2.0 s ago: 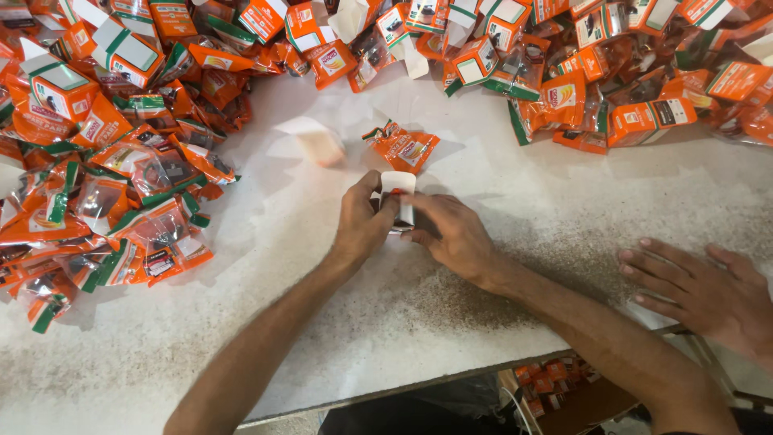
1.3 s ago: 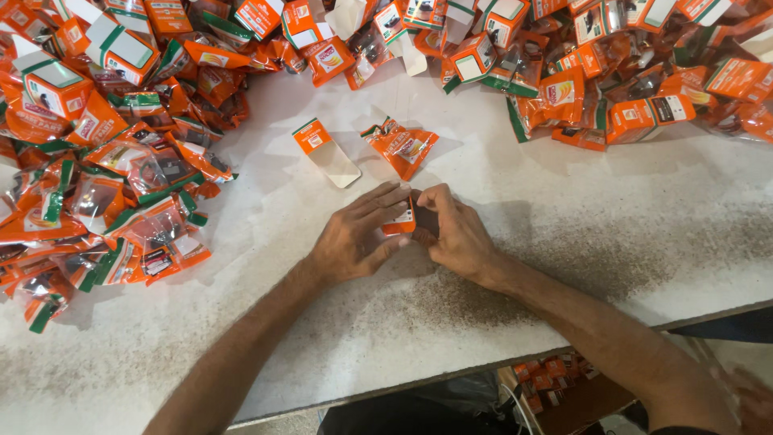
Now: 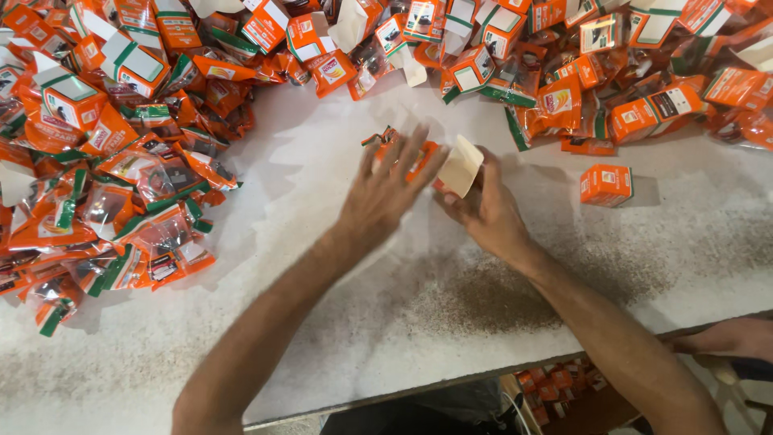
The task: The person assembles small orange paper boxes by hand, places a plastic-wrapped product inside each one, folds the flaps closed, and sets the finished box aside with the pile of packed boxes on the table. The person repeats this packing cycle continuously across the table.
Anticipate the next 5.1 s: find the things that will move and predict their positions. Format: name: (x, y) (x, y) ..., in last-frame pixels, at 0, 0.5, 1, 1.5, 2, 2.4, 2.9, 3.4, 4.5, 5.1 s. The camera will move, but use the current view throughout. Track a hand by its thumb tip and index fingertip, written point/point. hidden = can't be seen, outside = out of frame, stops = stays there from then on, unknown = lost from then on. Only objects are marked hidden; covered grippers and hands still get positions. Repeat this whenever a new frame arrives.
small orange paper box: (459, 169) (424, 208) (408, 213) (400, 211) (397, 214) (401, 220) (414, 202) (520, 139) stops
orange plastic-wrapped product: (401, 155) (377, 209) (405, 207) (396, 210) hidden hidden hidden hidden hidden hidden
orange plastic-wrapped product: hidden hidden hidden hidden hidden hidden hidden hidden (368, 212) (403, 224)
left hand: (400, 191)/(427, 151) (388, 211)/(380, 202) (399, 215)/(404, 202) (400, 199)/(400, 198) (401, 209)/(396, 204) (402, 233)/(401, 218) (397, 236)/(393, 220) (393, 48)/(385, 23) (377, 224)/(357, 224) (400, 222)/(390, 206)
right hand: (445, 193)/(460, 160) (416, 231)/(420, 195) (404, 241)/(408, 195) (406, 243)/(410, 201) (410, 241)/(408, 213) (406, 239)/(420, 207) (420, 227)/(418, 210) (428, 209)/(447, 161) (407, 238)/(411, 197) (417, 244)/(410, 201)

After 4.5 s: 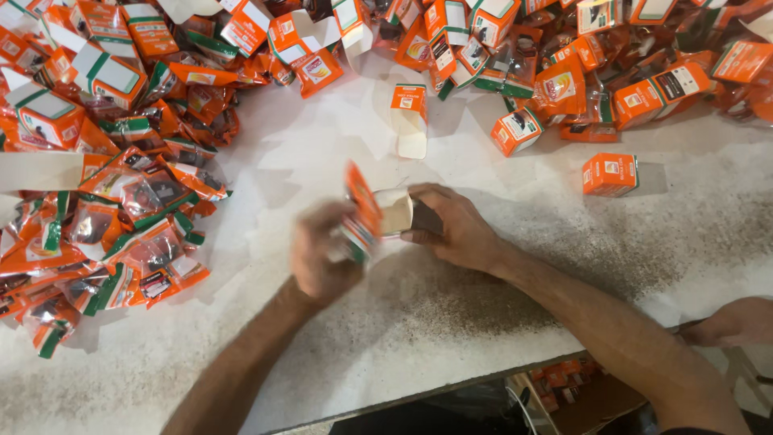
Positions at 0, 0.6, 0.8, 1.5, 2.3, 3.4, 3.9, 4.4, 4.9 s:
small orange paper box: (401, 213) (392, 229) (384, 222) (380, 220) (380, 231) (447, 186) (561, 165) stops
small orange paper box: (409, 115) (409, 115) (409, 115) (409, 115) (409, 115) (409, 115) (431, 186) (406, 194) (416, 200)
orange plastic-wrapped product: (361, 215) (399, 225) (400, 220) (397, 213) hidden hidden hidden hidden hidden
orange plastic-wrapped product: hidden hidden hidden hidden hidden hidden hidden (337, 96) (376, 201)
orange plastic-wrapped product: (318, 71) (318, 71) (318, 71) (318, 71) (318, 71) (318, 71) (318, 71) (286, 88) (280, 180)
left hand: (371, 227)/(349, 229) (395, 223)/(384, 207) (399, 212)/(392, 196) (397, 213)/(385, 200) (390, 241)/(396, 209) (402, 223)/(401, 194) (395, 149)/(416, 129) (341, 122)/(335, 89) (376, 213)/(363, 198)
right hand: (404, 237)/(406, 195) (415, 243)/(405, 199) (404, 248)/(403, 200) (408, 247)/(411, 178) (405, 237)/(406, 205) (444, 203)/(440, 181) (438, 182)/(441, 149) (411, 215)/(413, 174) (418, 224)/(421, 187)

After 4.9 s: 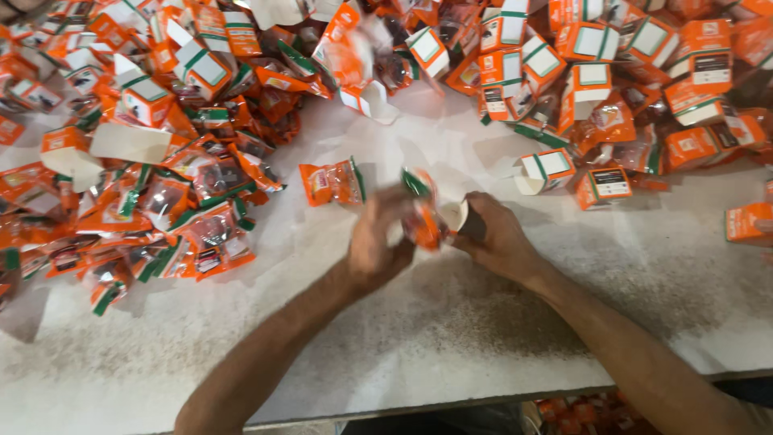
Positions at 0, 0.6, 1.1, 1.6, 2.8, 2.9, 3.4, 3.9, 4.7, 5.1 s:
small orange paper box: (455, 217) (448, 213) (441, 216) (439, 218) (543, 190) (561, 185) (563, 192) stops
small orange paper box: hidden (490, 148) (490, 148) (490, 148) (488, 127) (460, 126) (435, 229) (457, 231) (434, 223) (435, 223)
orange plastic-wrapped product: (422, 211) (445, 211) (439, 215) hidden hidden hidden hidden hidden hidden hidden
orange plastic-wrapped product: (332, 182) (332, 182) (332, 182) (332, 182) (332, 182) (332, 182) (338, 179) (443, 232) (427, 219) hidden
left hand: (419, 223)/(411, 207) (442, 218)/(438, 211) (441, 208)/(435, 203) (432, 212)/(435, 194) (470, 119)/(474, 80) (433, 132)/(447, 102) (342, 198)/(347, 163) (437, 248)/(444, 217) (433, 212)/(426, 209) (426, 215)/(421, 218)
right hand: (453, 241)/(460, 206) (444, 247)/(450, 206) (443, 247)/(453, 203) (446, 246)/(452, 226) (531, 202)/(544, 166) (542, 206)/(578, 156) (435, 252)/(440, 212) (447, 253)/(450, 214) (445, 250)/(439, 211) (447, 251)/(442, 223)

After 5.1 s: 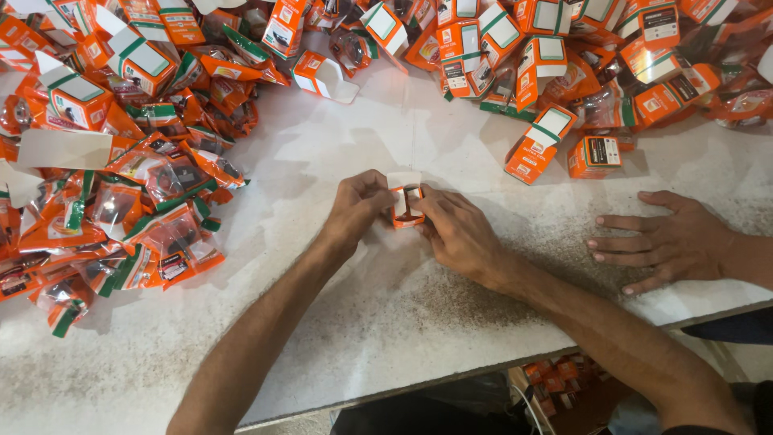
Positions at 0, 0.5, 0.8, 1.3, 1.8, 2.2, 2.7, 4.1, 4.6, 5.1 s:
small orange paper box: (528, 160) (528, 160) (528, 160) (528, 160) (529, 185) (567, 168) (620, 145) stops
small orange paper box: (407, 202) (411, 207) (417, 209) (473, 218) (558, 188) (570, 176) (571, 151) stops
small orange paper box: (552, 122) (552, 122) (552, 122) (552, 122) (545, 137) (528, 131) (513, 171) (398, 216) (388, 213) (373, 216)
left hand: (398, 194)/(394, 198) (406, 224)/(408, 200) (408, 221)/(404, 208) (428, 212)/(425, 189) (503, 169)/(513, 140) (490, 134)/(494, 125) (491, 125)/(514, 66) (398, 232)/(387, 210) (390, 205)/(380, 208) (369, 210)/(377, 200)
right hand: (422, 228)/(414, 201) (420, 227)/(430, 192) (416, 232)/(425, 194) (464, 238)/(476, 195) (521, 218)/(535, 159) (570, 190)/(592, 154) (498, 194)/(522, 160) (402, 240)/(399, 206) (390, 246)/(398, 189) (394, 243)/(397, 186)

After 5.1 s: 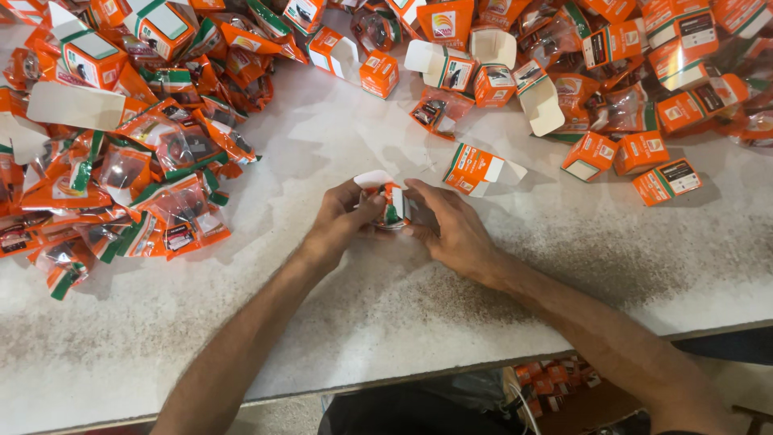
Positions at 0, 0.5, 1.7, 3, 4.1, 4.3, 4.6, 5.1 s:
small orange paper box: (386, 203) (395, 203) (414, 210) (641, 197) stops
small orange paper box: (476, 170) (476, 170) (476, 170) (522, 166) (428, 203) (423, 198) (416, 193) (412, 193)
orange plastic-wrapped product: (440, 112) (440, 112) (440, 112) (440, 112) (420, 206) (415, 199) (413, 193) (411, 193)
left hand: (382, 197)/(390, 188) (395, 197)/(386, 199) (401, 227)/(401, 216) (507, 195)/(511, 158) (408, 221)/(420, 211) (403, 222)/(417, 194) (411, 195)/(407, 170) (407, 197)/(402, 190)
right hand: (403, 233)/(411, 176) (410, 229)/(411, 183) (413, 234)/(426, 192) (504, 227)/(551, 174) (434, 225)/(424, 179) (431, 226)/(430, 177) (422, 224)/(428, 176) (425, 222)/(416, 187)

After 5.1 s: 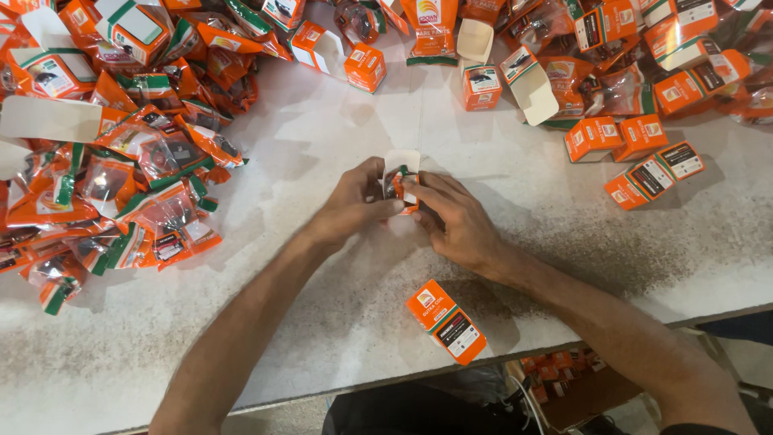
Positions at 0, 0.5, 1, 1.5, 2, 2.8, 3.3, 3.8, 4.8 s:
small orange paper box: (403, 188) (407, 194) (407, 197) (406, 199) (472, 156) (558, 135) stops
small orange paper box: (446, 321) (446, 321) (446, 321) (446, 321) (446, 321) (391, 220) (421, 207) (425, 203) (420, 208)
orange plastic-wrapped product: hidden hidden hidden hidden hidden (186, 201) (342, 217) (410, 198) (412, 208)
left hand: (399, 192)/(394, 185) (399, 187)/(405, 169) (401, 207)/(403, 195) (395, 218)/(399, 203) (415, 295)/(422, 230) (215, 213)/(185, 196) (328, 243)/(335, 233) (403, 234)/(407, 224) (394, 213)/(411, 201)
right hand: (418, 218)/(406, 182) (415, 215)/(420, 194) (414, 216)/(430, 187) (419, 218)/(411, 192) (476, 180)/(471, 148) (406, 242)/(411, 195) (424, 232)/(432, 169) (422, 235)/(430, 190) (424, 235)/(422, 208)

